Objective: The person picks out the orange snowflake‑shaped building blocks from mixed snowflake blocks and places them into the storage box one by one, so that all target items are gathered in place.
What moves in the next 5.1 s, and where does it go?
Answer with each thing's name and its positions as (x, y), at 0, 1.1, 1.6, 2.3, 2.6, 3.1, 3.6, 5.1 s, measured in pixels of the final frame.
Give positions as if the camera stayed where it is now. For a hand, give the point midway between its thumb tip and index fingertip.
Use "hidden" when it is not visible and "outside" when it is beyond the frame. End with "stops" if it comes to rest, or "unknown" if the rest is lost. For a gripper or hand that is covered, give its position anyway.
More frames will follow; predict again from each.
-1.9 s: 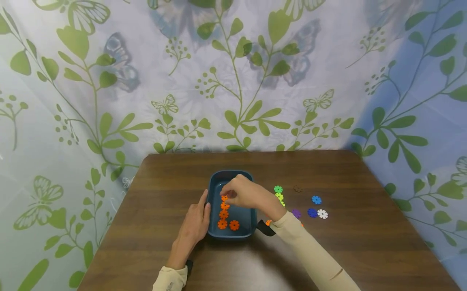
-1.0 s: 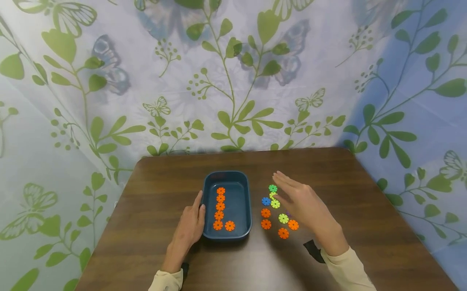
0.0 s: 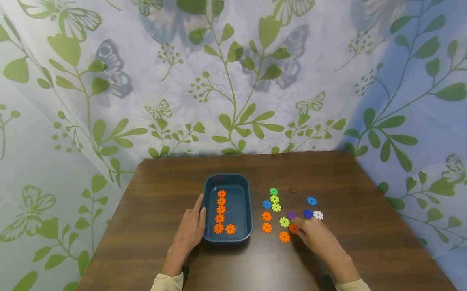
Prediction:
orange snowflake block: (293, 228) hidden hidden hidden (285, 210) (273, 198) (260, 185) (229, 193)
right hand: (297, 232) (296, 235) (297, 228) (296, 219) (291, 214) (283, 201) (266, 188) (230, 191)

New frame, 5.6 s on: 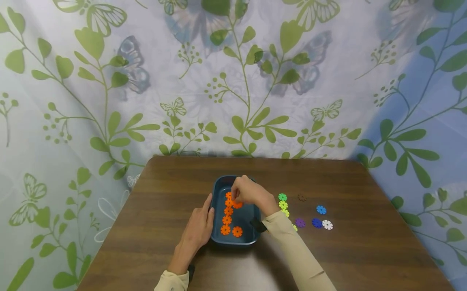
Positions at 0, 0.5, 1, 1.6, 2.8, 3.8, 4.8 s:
orange snowflake block: (237, 204) (239, 214) (240, 221) stops
right hand: (237, 201) (239, 212) (239, 219) (238, 219) (247, 187) (289, 231) (293, 250)

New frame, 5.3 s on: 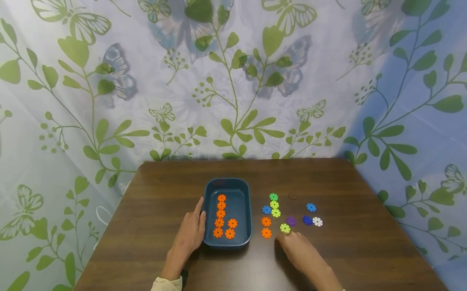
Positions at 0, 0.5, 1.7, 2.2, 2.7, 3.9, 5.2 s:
orange snowflake block: hidden hidden (278, 207) (265, 192) (246, 187) (231, 207) (234, 213)
right hand: (284, 246) (285, 244) (282, 210) (268, 194) (248, 187) (232, 203) (236, 210)

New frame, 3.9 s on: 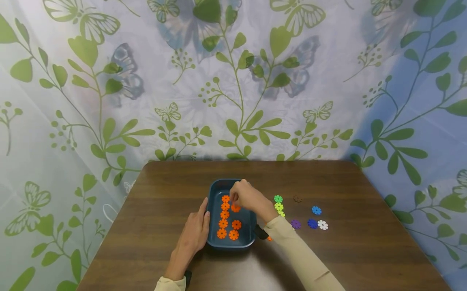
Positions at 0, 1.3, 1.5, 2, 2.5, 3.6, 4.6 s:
right hand: (236, 204) (241, 211) (241, 212) (240, 211) (236, 203) (281, 213) (274, 241)

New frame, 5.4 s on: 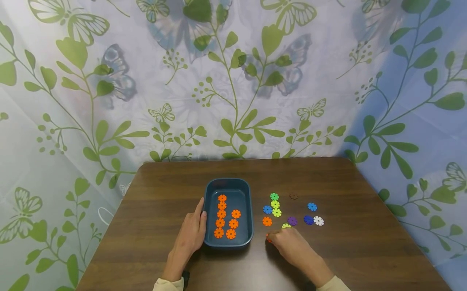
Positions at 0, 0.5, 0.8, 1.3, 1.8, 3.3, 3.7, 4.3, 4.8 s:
orange snowflake block: (269, 238) hidden hidden hidden hidden (238, 179) (229, 179) (225, 190) (230, 200)
right hand: (276, 242) (278, 241) (278, 236) (285, 226) (288, 209) (241, 180) (231, 179) (227, 188) (231, 198)

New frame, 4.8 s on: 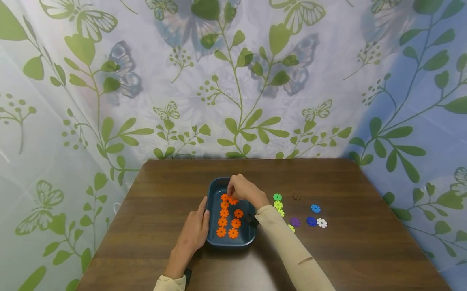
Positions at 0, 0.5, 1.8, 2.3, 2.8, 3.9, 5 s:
right hand: (235, 197) (239, 201) (238, 201) (227, 187) (234, 173) (278, 188) (270, 224)

